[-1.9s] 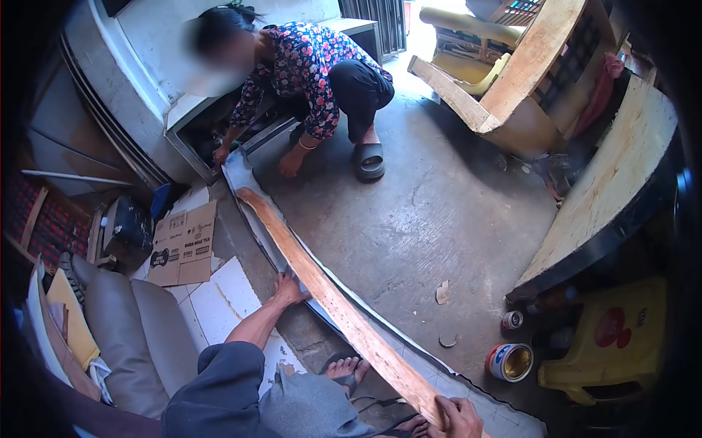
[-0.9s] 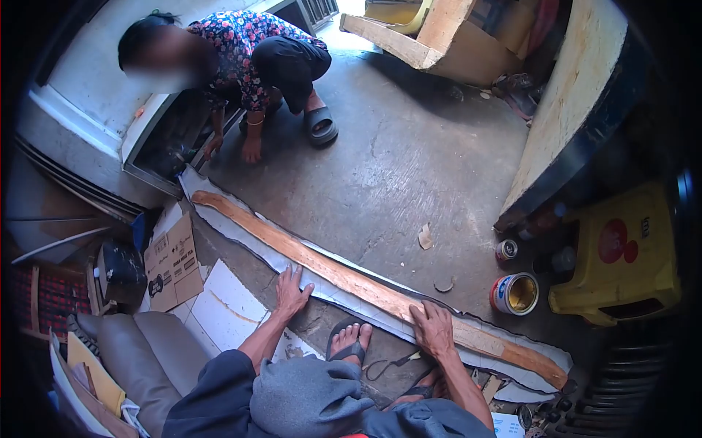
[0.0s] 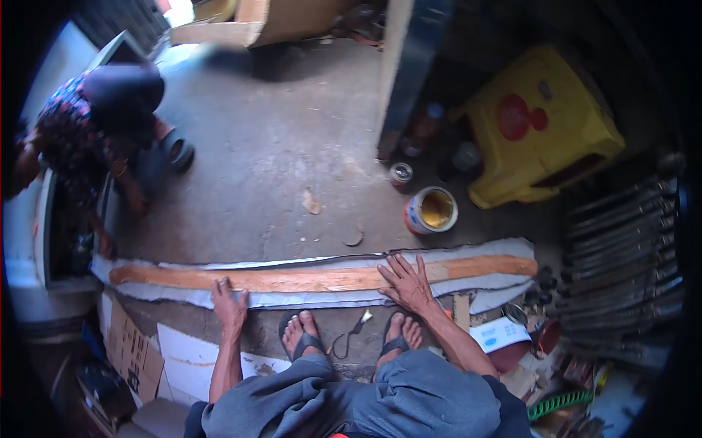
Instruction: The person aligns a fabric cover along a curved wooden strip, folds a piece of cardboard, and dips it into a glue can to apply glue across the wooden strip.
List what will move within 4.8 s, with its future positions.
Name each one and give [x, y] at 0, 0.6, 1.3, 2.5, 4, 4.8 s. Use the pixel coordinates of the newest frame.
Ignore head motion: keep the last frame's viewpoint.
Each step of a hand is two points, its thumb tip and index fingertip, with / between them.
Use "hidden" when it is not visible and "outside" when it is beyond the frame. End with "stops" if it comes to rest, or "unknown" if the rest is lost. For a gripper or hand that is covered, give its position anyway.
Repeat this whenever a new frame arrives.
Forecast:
long curved wooden strip: [329, 280] [328, 278] [269, 278] [326, 275] stops
long grey fabric cover: [327, 298] [327, 298] [277, 294] [316, 294] [324, 294] [324, 294]
left hand: [242, 292]/[223, 278] [245, 291]/[239, 269] [227, 281]/[224, 264] [225, 288]/[224, 263] unknown
right hand: [381, 291]/[379, 265] [491, 275]/[502, 270] [521, 268]/[524, 268] [537, 269]/[541, 268] [411, 278]/[422, 260] [430, 304]/[433, 295]

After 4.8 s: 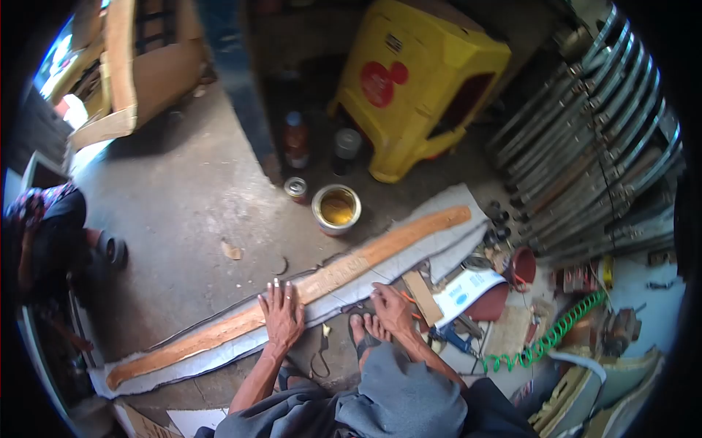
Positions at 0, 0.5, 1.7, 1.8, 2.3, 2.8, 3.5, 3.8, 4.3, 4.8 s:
small brown cardboard piece: [422, 298] [415, 287] [313, 298] [310, 299] [346, 269] [344, 248] [341, 223] [340, 213] [423, 224] [469, 239]
left hand: [301, 306]/[288, 283] [301, 326]/[293, 303] [305, 310]/[299, 305] [295, 302]/[292, 296] [304, 281]/[302, 271] [312, 320]/[313, 312] [319, 325]/[319, 319] [309, 317]/[310, 313] [315, 318]/[313, 307] [313, 309]/[320, 285]
right hand: [374, 296]/[375, 286] [417, 297]/[428, 279] [327, 299]/[323, 291] [321, 309]/[315, 294] [342, 277]/[334, 263] [344, 210]/[346, 207] [343, 211]/[343, 209] [345, 209]/[356, 206] [423, 216]/[398, 214] [475, 229]/[472, 223]

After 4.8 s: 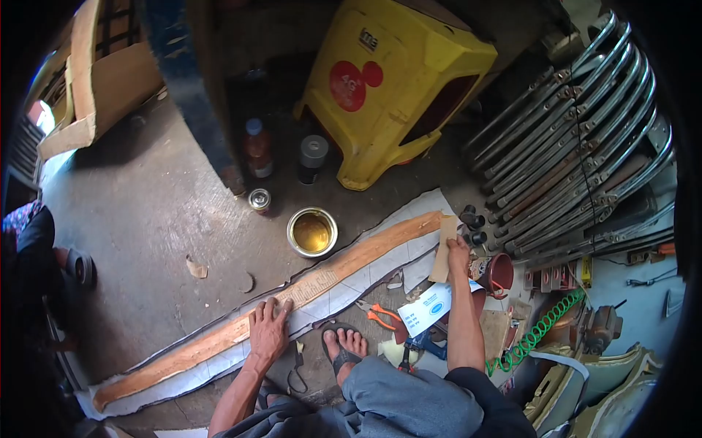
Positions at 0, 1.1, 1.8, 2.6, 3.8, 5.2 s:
small brown cardboard piece: [444, 247] [450, 228] [447, 218] [433, 231] [382, 244] [302, 315]
right hand: [450, 237]/[448, 231] [448, 233]/[444, 220] [452, 219]/[448, 208] [431, 230]/[423, 226] [383, 254]/[378, 242] [297, 301]/[294, 286]

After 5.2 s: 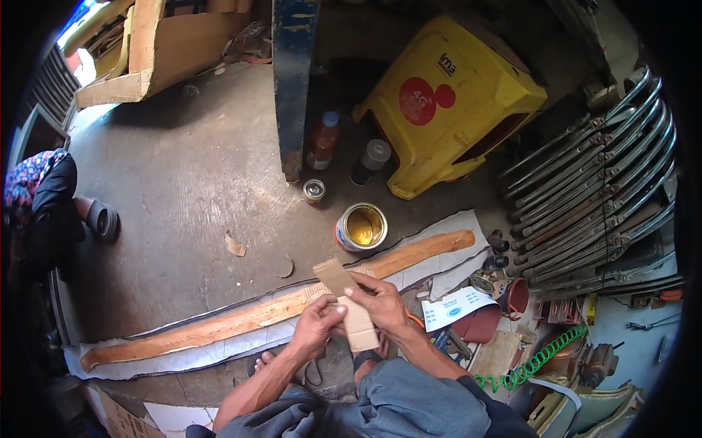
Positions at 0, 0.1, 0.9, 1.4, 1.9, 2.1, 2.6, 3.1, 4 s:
small brown cardboard piece: [347, 304] [339, 313] [317, 315] [322, 315] [325, 314] [325, 314] [297, 315] [298, 313] [325, 334]
left hand: [342, 309]/[343, 300] [324, 304]/[330, 297] [309, 304]/[312, 299] [314, 306]/[315, 298] [317, 305]/[318, 297] [312, 304]/[317, 298] [289, 302]/[293, 303] [294, 309]/[290, 302] [327, 333]/[320, 320]
right hand: [347, 290]/[344, 276] [343, 294]/[338, 281] [325, 307]/[318, 288] [330, 302]/[323, 286] [331, 303]/[328, 287] [330, 303]/[326, 287] [387, 308]/[384, 295] [324, 337]/[319, 326] [321, 317]/[319, 302]

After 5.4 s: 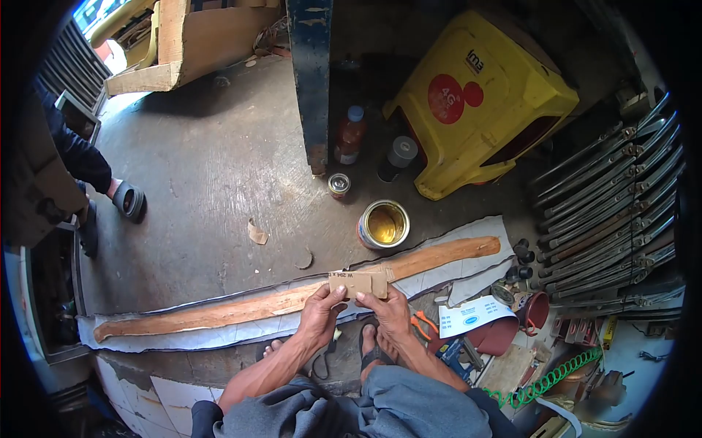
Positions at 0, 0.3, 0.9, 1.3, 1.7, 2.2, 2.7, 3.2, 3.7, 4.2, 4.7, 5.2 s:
small brown cardboard piece: [358, 285] [377, 274] [364, 280] [360, 289] [351, 294] [338, 298] [337, 303] [381, 228] [382, 231] [406, 225] [415, 232] [404, 279]
left hand: [341, 288]/[344, 283] [360, 274]/[365, 271] [361, 286]/[359, 283] [364, 299]/[358, 294] [352, 303]/[346, 295] [352, 309]/[342, 292] [351, 314]/[347, 295] [349, 309]/[339, 289] [341, 316]/[340, 310] [338, 313]/[337, 309] [332, 311]/[334, 288] [328, 304]/[344, 286]
right hand: [360, 295]/[360, 283] [396, 279]/[392, 266] [382, 281]/[376, 271] [372, 281]/[372, 277] [362, 291]/[361, 285] [346, 297]/[347, 290] [349, 301]/[343, 301] [390, 228]/[387, 221] [387, 229]/[389, 228] [415, 230]/[415, 218] [426, 237]/[423, 227] [412, 292]/[406, 275]

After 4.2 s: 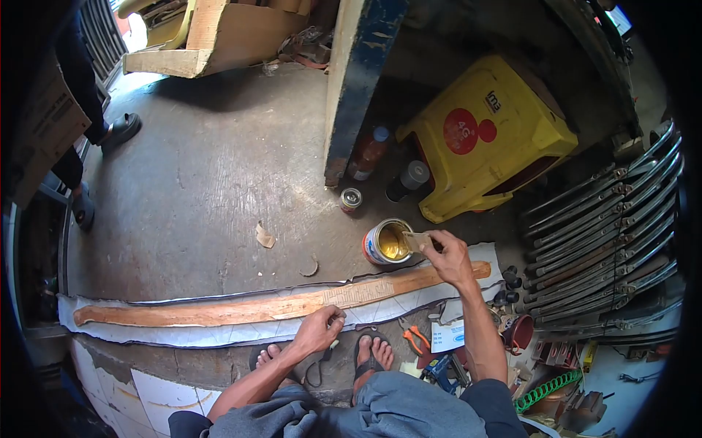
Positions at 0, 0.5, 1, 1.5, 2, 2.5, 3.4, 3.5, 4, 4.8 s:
small brown cardboard piece: [417, 242] [428, 249] [404, 294] [416, 288] [436, 281] [456, 282] [474, 281] [477, 277] [405, 247] [416, 245]
left hand: [342, 321]/[340, 317] [335, 319]/[339, 296] [330, 312]/[346, 296] stops
right hand: [425, 248]/[425, 237] [438, 253]/[434, 245] [411, 306]/[407, 289] [421, 301]/[417, 285] [438, 295]/[432, 282] [457, 294]/[455, 279] [477, 289]/[474, 278] [478, 286]/[475, 275] [418, 254]/[407, 243] [420, 250]/[417, 244]

